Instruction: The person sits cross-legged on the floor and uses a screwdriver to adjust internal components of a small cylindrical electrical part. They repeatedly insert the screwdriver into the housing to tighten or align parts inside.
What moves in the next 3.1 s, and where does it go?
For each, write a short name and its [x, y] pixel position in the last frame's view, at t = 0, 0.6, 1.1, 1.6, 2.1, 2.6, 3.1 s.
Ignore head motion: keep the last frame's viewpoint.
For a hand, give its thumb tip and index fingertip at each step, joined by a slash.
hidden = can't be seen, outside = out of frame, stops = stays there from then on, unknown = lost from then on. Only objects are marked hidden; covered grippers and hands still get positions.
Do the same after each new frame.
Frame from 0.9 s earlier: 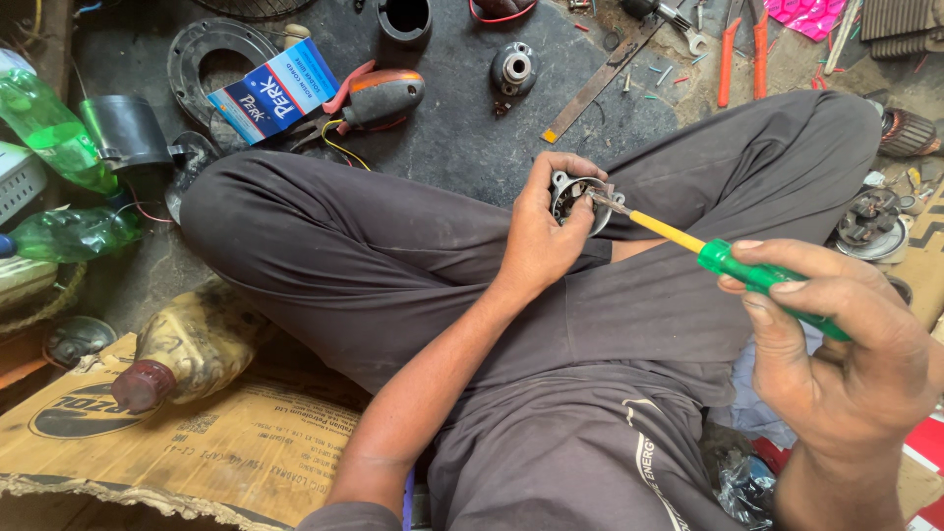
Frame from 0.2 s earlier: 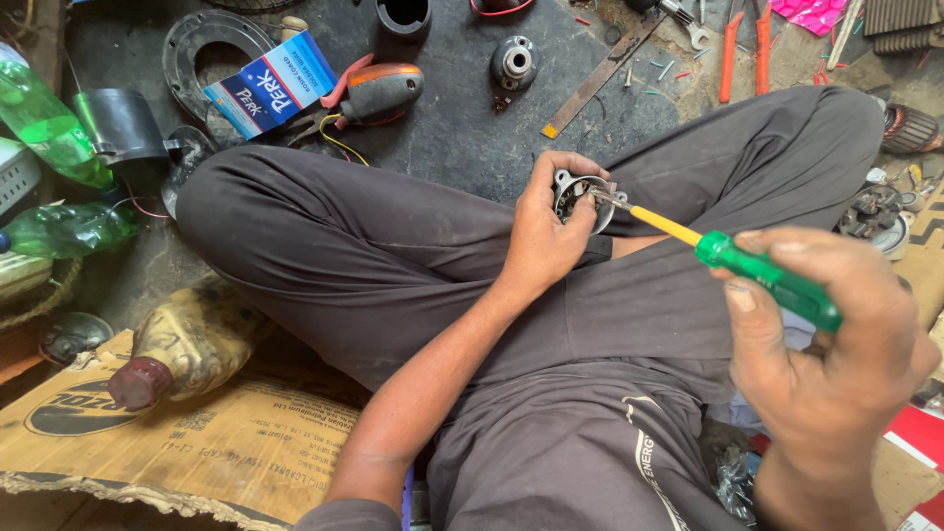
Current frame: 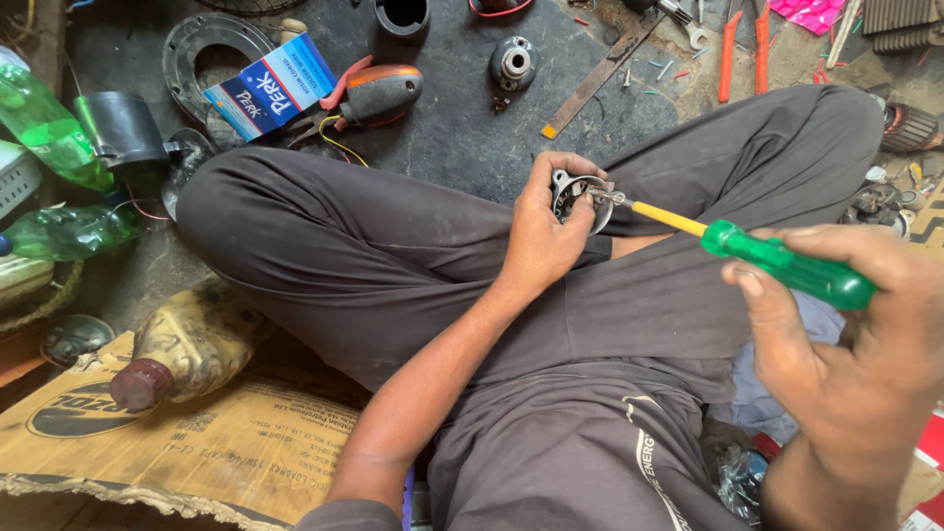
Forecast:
green and yellow screwdriver: [723, 239] [719, 237] [706, 249] [697, 246] [722, 239] [710, 236] [715, 232]
right hand: [745, 269]/[812, 250] [749, 265]/[800, 241] [719, 279]/[771, 254] [714, 275]/[761, 262] [758, 278]/[805, 227] [733, 262]/[790, 214] [744, 262]/[781, 220]

